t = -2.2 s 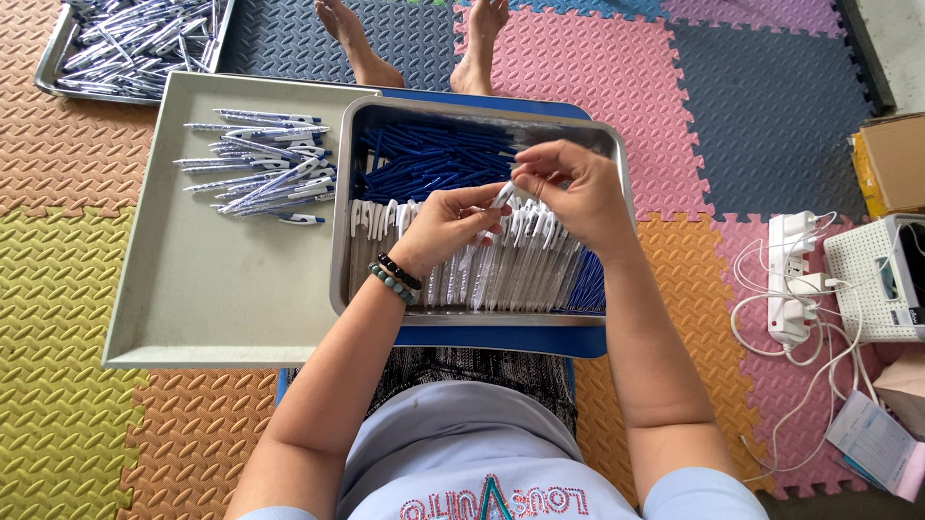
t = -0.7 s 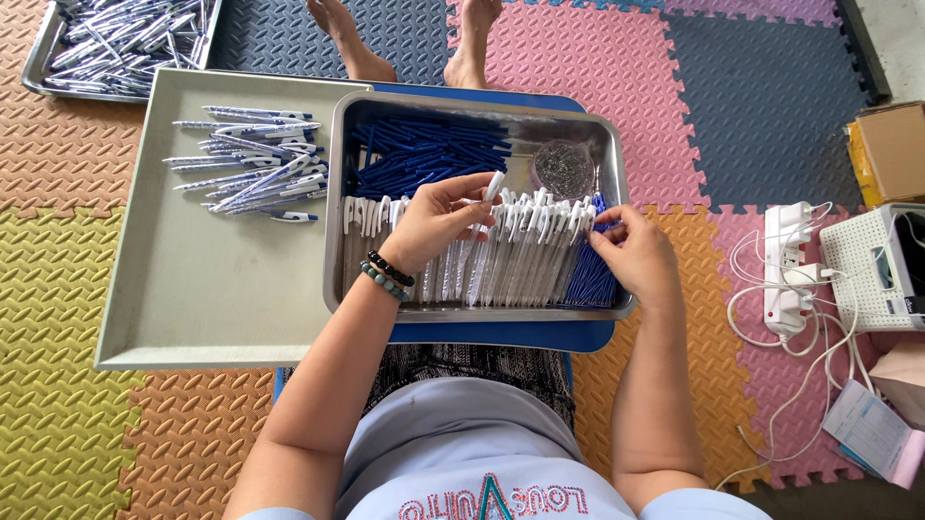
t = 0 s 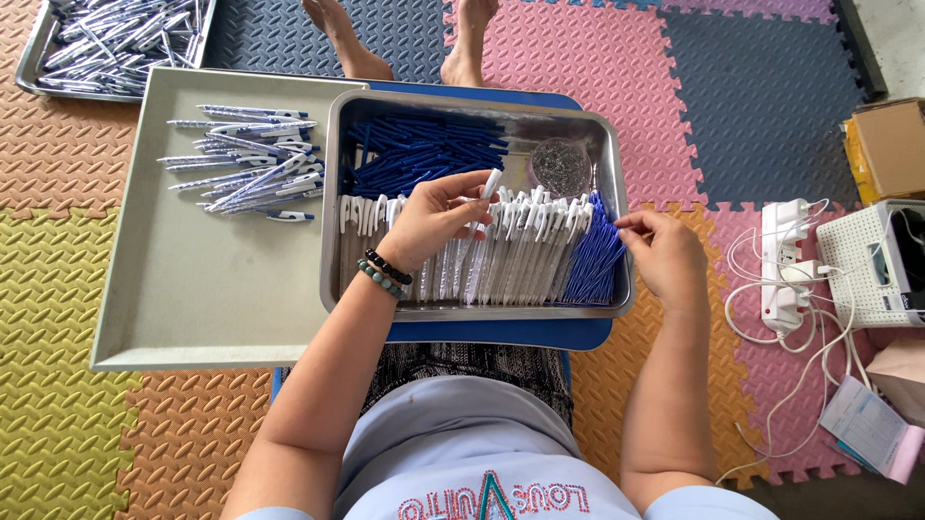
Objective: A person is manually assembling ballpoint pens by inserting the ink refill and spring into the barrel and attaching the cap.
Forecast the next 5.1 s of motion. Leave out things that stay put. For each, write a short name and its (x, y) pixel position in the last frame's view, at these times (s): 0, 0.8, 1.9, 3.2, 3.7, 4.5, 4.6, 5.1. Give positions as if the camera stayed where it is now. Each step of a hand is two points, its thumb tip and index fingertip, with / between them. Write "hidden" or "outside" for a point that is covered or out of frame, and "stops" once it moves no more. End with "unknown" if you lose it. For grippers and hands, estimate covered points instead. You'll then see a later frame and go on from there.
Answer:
clear pen barrel with white clip: (483, 202) (482, 203) (488, 212) (459, 182) (468, 192) (482, 201) stops
thin blue ink refill: (614, 230) (612, 219) (527, 159) hidden hidden hidden hidden hidden
dark blue pen plunger cap: hidden hidden hidden (488, 159) (499, 151) (507, 162) (512, 146) (493, 153)
left hand: (488, 206)/(493, 174) (487, 207)/(493, 174) (495, 216)/(504, 185) (465, 178)/(463, 149) (478, 188)/(477, 159) (491, 204)/(493, 174) (490, 206)/(494, 174) (487, 200)/(490, 168)
right hand: (621, 237)/(617, 227) (607, 221)/(614, 206) (549, 121)/(566, 111) (487, 160)/(485, 149) (500, 149)/(495, 114) (505, 164)/(500, 154) (501, 161)/(504, 125) (487, 148)/(481, 127)

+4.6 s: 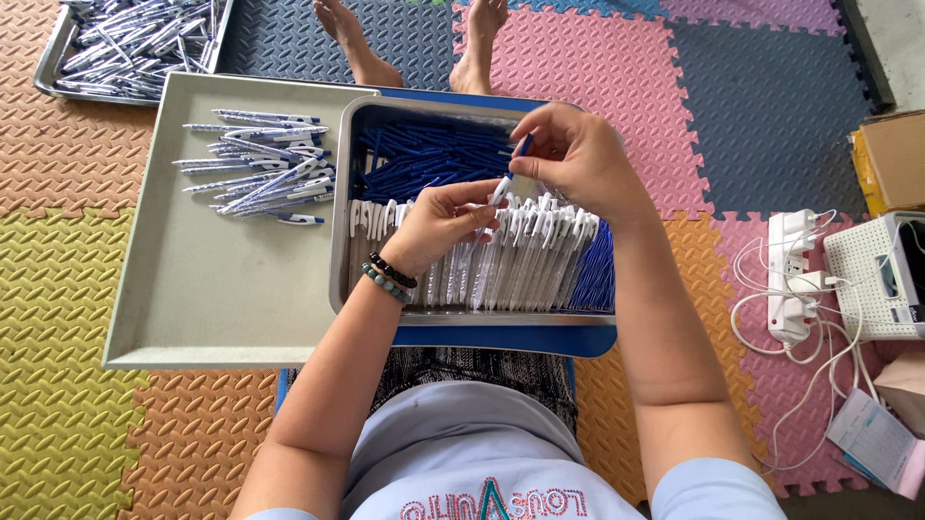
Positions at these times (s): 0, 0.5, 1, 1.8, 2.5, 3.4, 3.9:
clear pen barrel with white clip: (488, 207) (487, 203) (487, 202) (487, 203) (439, 164) hidden hidden
dark blue pen plunger cap: (520, 153) (502, 159) (499, 157) (498, 163) hidden hidden hidden
left hand: (498, 212)/(502, 180) (495, 206)/(498, 174) (493, 204)/(496, 173) (492, 205)/(496, 175) (446, 168)/(440, 133) (478, 228)/(474, 215) (494, 226)/(485, 216)
right hand: (509, 168)/(513, 133) (496, 154)/(490, 134) (503, 146)/(499, 137) (499, 162)/(499, 157) (571, 182)/(569, 170) (610, 211)/(613, 204) (572, 175)/(568, 164)

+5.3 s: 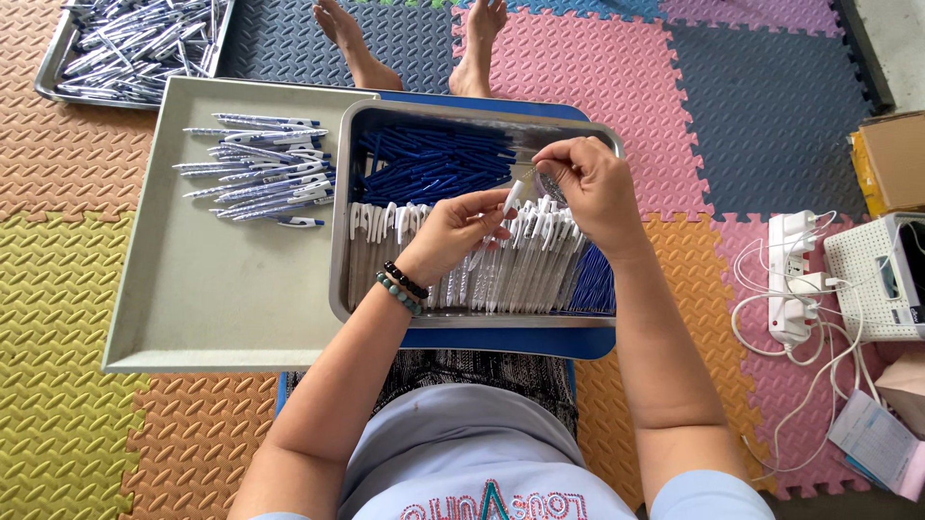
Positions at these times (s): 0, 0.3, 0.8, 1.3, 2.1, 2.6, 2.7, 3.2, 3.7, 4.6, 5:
clear pen barrel with white clip: (500, 220) (502, 221) (502, 219) (500, 215) (504, 227) (504, 224) (505, 222) (478, 191) (485, 197) (464, 180) (474, 191)
thin blue ink refill: hidden hidden hidden (599, 250) (578, 170) (536, 181) (529, 185) (484, 146) (497, 153) hidden hidden
left hand: (504, 213)/(511, 193) (504, 216)/(514, 194) (501, 214)/(513, 192) (501, 210)/(510, 187) (504, 224)/(519, 205) (506, 221)/(519, 200) (504, 217)/(519, 197) (475, 187)/(484, 162) (482, 192)/(490, 170) (459, 175)/(465, 152) (474, 187)/(475, 164)
right hand: (535, 161)/(538, 159) (531, 173)/(536, 173) (588, 186)/(590, 182) (592, 243)/(599, 255) (630, 129)/(630, 138) (543, 151)/(555, 147) (530, 161)/(543, 157) (515, 133)/(513, 136) (498, 137)/(497, 137) (500, 187)/(505, 180) (516, 172)/(514, 158)

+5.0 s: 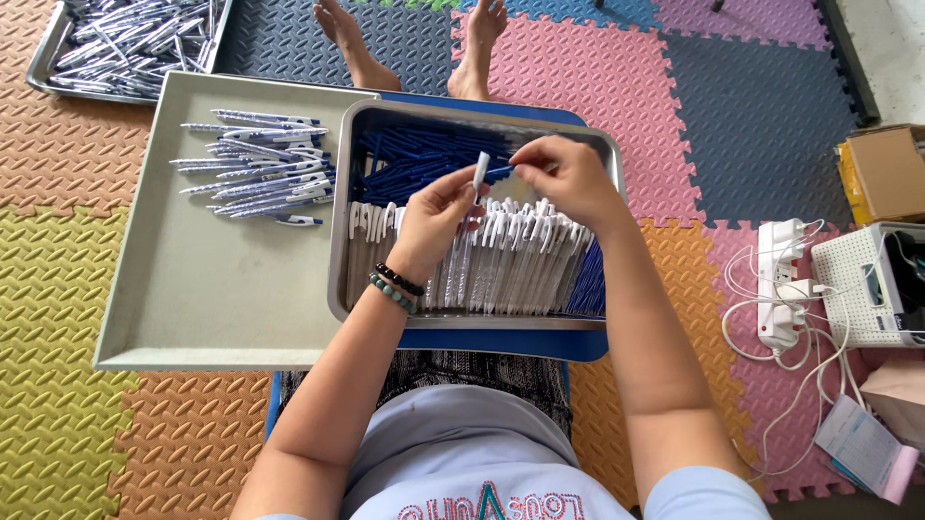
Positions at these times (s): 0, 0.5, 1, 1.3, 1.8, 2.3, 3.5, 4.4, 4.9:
clear pen barrel with white clip: (474, 192) (486, 204) (490, 208) (491, 208) (490, 207) (491, 207) (493, 213) (493, 206) (352, 153)
dark blue pen plunger cap: (499, 172) (525, 158) (522, 163) (522, 158) (515, 167) (509, 166) (513, 178) (513, 165) hidden
left hand: (474, 189)/(475, 166) (489, 201)/(498, 178) (491, 204)/(500, 182) (493, 205)/(502, 182) (493, 206)/(501, 181) (490, 204)/(499, 182) (494, 211)/(502, 188) (492, 203)/(502, 183) (360, 154)/(366, 132)
right hand: (515, 174)/(514, 160) (542, 136)/(539, 135) (529, 139)/(529, 134) (517, 150)/(528, 127) (511, 153)/(519, 138) (512, 162)/(512, 158) (511, 172)/(522, 179) (515, 154)/(517, 151) (588, 178)/(585, 170)

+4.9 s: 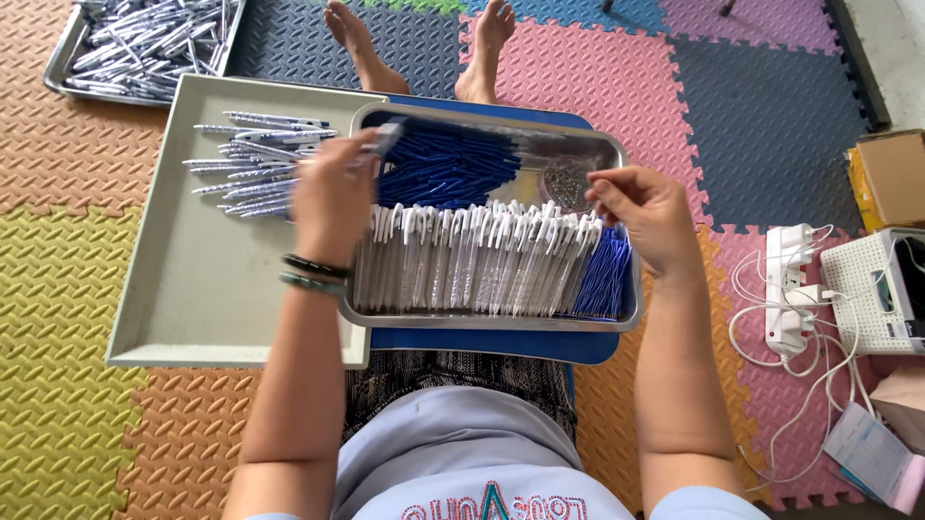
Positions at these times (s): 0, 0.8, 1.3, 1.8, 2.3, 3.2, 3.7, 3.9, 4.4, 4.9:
clear pen barrel with white clip: hidden hidden (505, 239) (511, 202) (508, 206) (514, 209) (507, 204) (508, 206) (518, 219) (524, 230)
thin blue ink refill: hidden hidden hidden hidden hidden hidden hidden (614, 250) (617, 240) (598, 167)
small metal spring: hidden hidden hidden (573, 160) (553, 178) (548, 180) hidden hidden hidden hidden
left hand: (369, 156)/(376, 135) (535, 258)/(514, 247) (537, 270)/(513, 253) (514, 215)/(514, 200) (510, 214)/(512, 196) (516, 219)/(518, 201) (514, 216)/(515, 197) (518, 216)/(513, 197) (524, 232)/(524, 210) (533, 242)/(530, 219)
right hand: (595, 182)/(592, 174) (590, 192)/(589, 184) (573, 188)/(574, 184) (570, 165)/(580, 156) (562, 177)/(558, 178) (558, 186)/(554, 183) (623, 230)/(629, 235) (614, 245)/(627, 255) (617, 232)/(619, 231) (635, 140)/(645, 138)

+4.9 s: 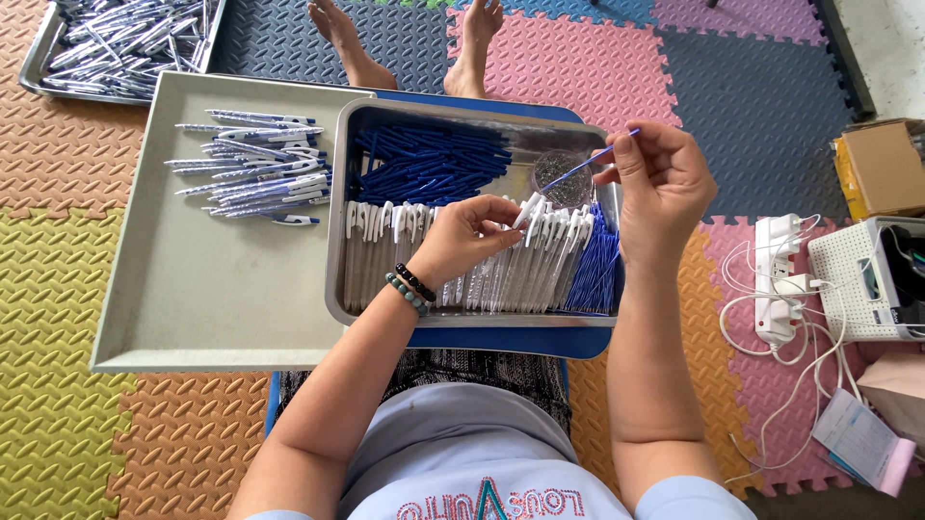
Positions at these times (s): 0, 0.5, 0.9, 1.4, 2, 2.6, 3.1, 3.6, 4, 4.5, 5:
clear pen barrel with white clip: (515, 225) (515, 217) (467, 173) (466, 175) (482, 189) (493, 197) stops
thin blue ink refill: (587, 162) (538, 184) hidden hidden hidden hidden hidden hidden hidden hidden hidden
dark blue pen plunger cap: hidden hidden hidden hidden (527, 134) (540, 146) (529, 151) (521, 155) (517, 153) (515, 157) hidden
left hand: (524, 238)/(520, 214) (525, 232)/(522, 207) (477, 179)/(469, 154) (477, 179)/(469, 158) (490, 197)/(487, 175) (498, 206)/(497, 182) stops
right hand: (623, 134)/(634, 132) (539, 166)/(554, 159) (519, 149)/(520, 142) (497, 166)/(500, 157) (542, 127)/(547, 131) (525, 153)/(538, 123) (524, 139)/(531, 125) (515, 151)/(525, 136) (517, 148)/(519, 146) (512, 156)/(517, 157) (513, 155)/(521, 160)

